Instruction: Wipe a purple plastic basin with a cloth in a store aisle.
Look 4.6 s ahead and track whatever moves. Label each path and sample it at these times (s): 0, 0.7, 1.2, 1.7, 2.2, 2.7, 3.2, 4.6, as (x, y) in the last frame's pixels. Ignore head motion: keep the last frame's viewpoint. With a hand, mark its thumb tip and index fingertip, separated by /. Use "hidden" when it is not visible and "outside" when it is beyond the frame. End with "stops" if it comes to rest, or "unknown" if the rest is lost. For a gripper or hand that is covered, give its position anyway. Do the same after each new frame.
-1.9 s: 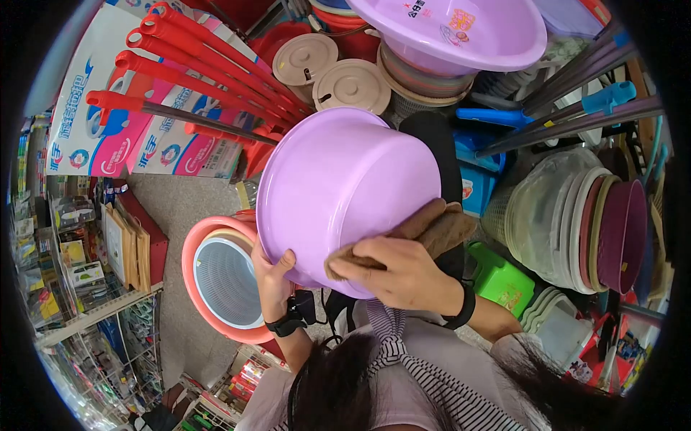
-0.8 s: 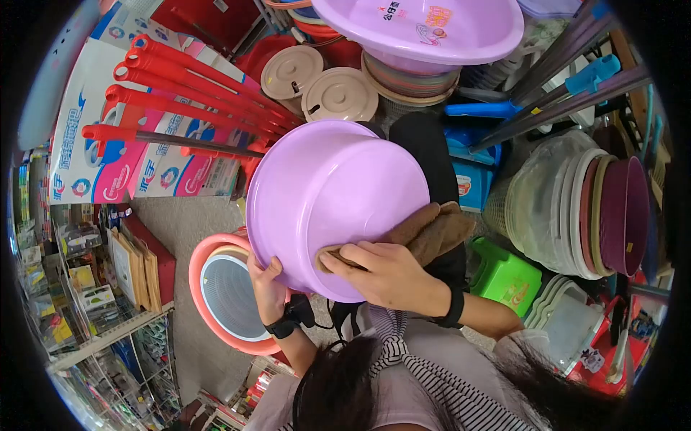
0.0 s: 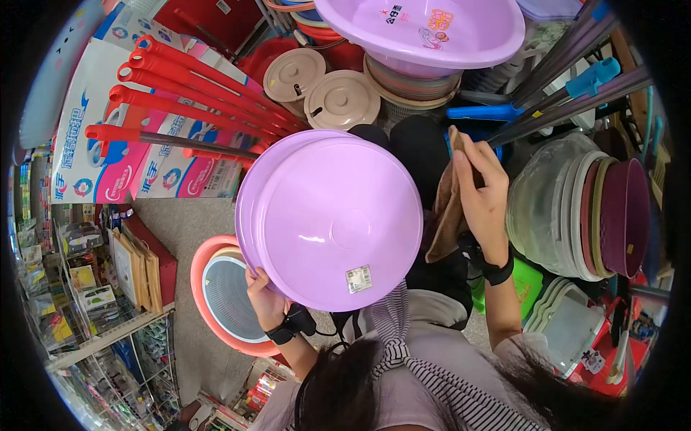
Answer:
brown cloth: (448, 203) (431, 210) (430, 233) (434, 236) (437, 220) (427, 233) (429, 232) (360, 156)
left hand: (262, 267)/(263, 248) (266, 264)/(265, 244) (269, 264)/(265, 244) (274, 263)/(265, 242) (269, 261)/(267, 243) (270, 264)/(264, 243) (272, 261)/(266, 241) (278, 262)/(267, 237)
right hand: (456, 157)/(455, 136) (425, 148)/(421, 128) (406, 169)/(392, 148) (420, 185)/(411, 168) (436, 226)/(429, 207) (422, 198)/(413, 177) (419, 189)/(411, 169) (369, 174)/(353, 157)

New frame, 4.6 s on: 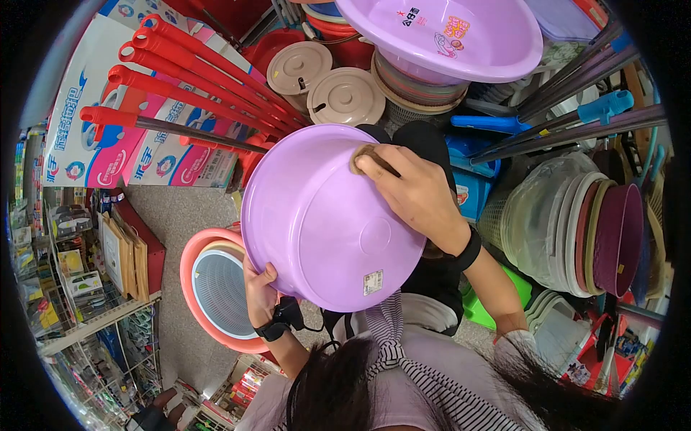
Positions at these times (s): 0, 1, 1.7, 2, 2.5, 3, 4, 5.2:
brown cloth: (369, 159) (360, 161) (362, 167) (446, 213) (445, 209) (436, 206) (387, 186) (387, 173)
left hand: (273, 261)/(263, 234) (275, 261)/(266, 237) (275, 262)/(266, 237) (280, 264)/(268, 237) (286, 274)/(271, 242) (297, 277)/(278, 240) (306, 278)/(282, 236) (307, 274)/(283, 235)
right hand: (376, 179)/(363, 161) (375, 179)/(358, 164) (375, 184)/(360, 166) (384, 183)/(379, 164) (385, 188)/(387, 164) (381, 213)/(380, 190) (391, 205)/(386, 178) (394, 184)/(388, 166)

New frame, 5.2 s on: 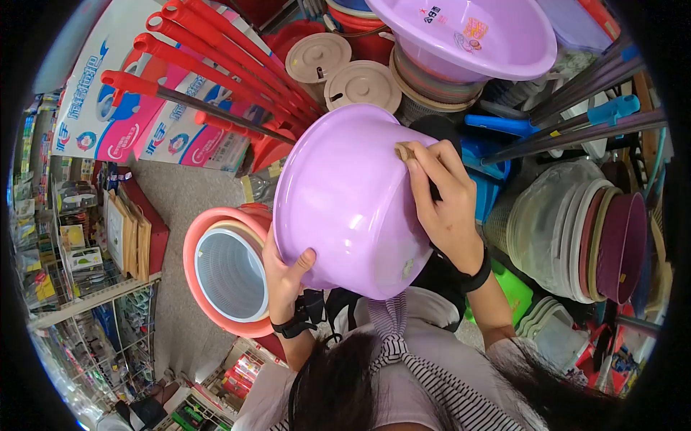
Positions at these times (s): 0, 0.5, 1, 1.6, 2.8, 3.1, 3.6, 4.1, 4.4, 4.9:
purple plastic basin with barcode sticker: (356, 200) (348, 203) (346, 184) stops
brown cloth: (406, 154) (394, 145) (447, 183) (451, 178) (452, 181) (449, 189) (447, 195) (428, 210) (452, 204) (464, 204)
left hand: (318, 251)/(294, 213) (315, 273)/(305, 252) (295, 246)/(283, 218) (306, 246)/(292, 216) (295, 239)/(287, 211) (291, 236)/(283, 208) (291, 237)/(283, 208) (286, 234)/(280, 209) (292, 241)/(285, 212) (290, 240)/(285, 213)
right hand: (412, 165)/(407, 146) (400, 158)/(395, 140) (387, 179)/(384, 160) (398, 173)/(396, 149) (383, 182)/(375, 161) (375, 202)/(362, 181) (374, 202)/(361, 181) (364, 245)/(349, 228) (386, 220)/(380, 205) (392, 163)/(391, 142)

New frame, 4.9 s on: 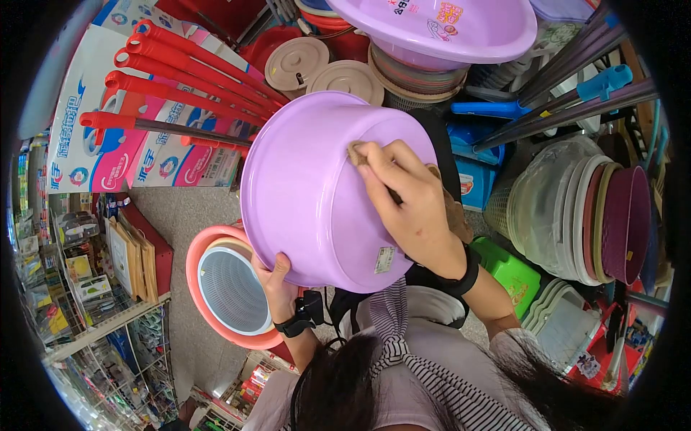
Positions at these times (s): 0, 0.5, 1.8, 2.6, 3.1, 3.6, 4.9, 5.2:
brown cloth: (448, 205) (440, 196) (487, 212) (418, 238) (405, 251) (391, 253) (392, 251) (406, 255)
right hand: (368, 170)/(364, 148) (357, 185)/(345, 162) (545, 173)/(547, 156) (419, 240)/(423, 205) (357, 293)/(329, 267) (334, 288)/(301, 265) (347, 289)/(327, 264) (366, 301)/(349, 278)

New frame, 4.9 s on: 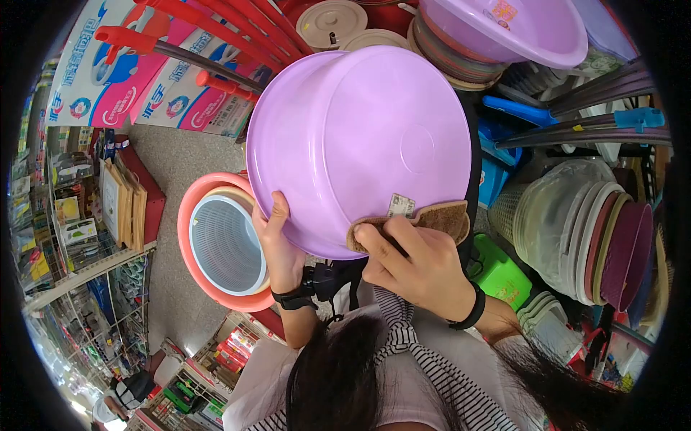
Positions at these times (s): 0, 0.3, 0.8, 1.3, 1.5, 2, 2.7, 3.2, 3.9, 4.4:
purple plastic basin with barcode sticker: (358, 151) (355, 151) (359, 149) (357, 150) (356, 149) (359, 149) (359, 138) (358, 137) (364, 134) (357, 135)
brown cloth: (429, 222) (438, 230) (433, 215) (437, 229) (445, 234) (441, 228) (446, 219) (442, 213) (449, 212) (429, 236)
left hand: (274, 189)/(280, 173) (267, 188)/(273, 169) (271, 187)/(274, 169) (268, 186)/(274, 171) (263, 184)/(271, 165) (263, 182)/(270, 166) (273, 208)/(277, 180) (309, 220)/(281, 190) (318, 220)/(287, 186) (301, 214)/(279, 183)
right hand: (370, 257)/(359, 225) (384, 274)/(375, 244) (367, 249)/(352, 214) (381, 276)/(373, 240) (399, 280)/(392, 249) (383, 264)/(374, 236) (418, 234)/(411, 214) (417, 240)/(403, 218) (395, 238)/(380, 206) (446, 212)/(448, 196)

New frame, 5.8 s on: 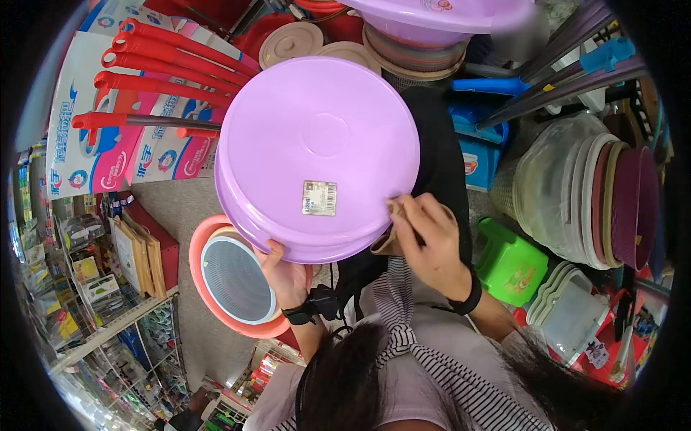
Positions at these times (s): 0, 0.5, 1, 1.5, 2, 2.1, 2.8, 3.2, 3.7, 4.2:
brown cloth: (397, 235) (411, 220) (416, 217) (421, 210) (427, 198) (427, 198) (428, 208) (418, 217) (419, 226) (429, 215)
right hand: (396, 212)/(397, 194) (392, 225)/(389, 207) (422, 150)/(421, 133) (415, 127)/(416, 109) (403, 102)/(399, 86) (401, 102)/(397, 86) (425, 148)/(423, 133) (424, 188)/(424, 171) (371, 276)/(362, 265) (446, 181)/(449, 162)

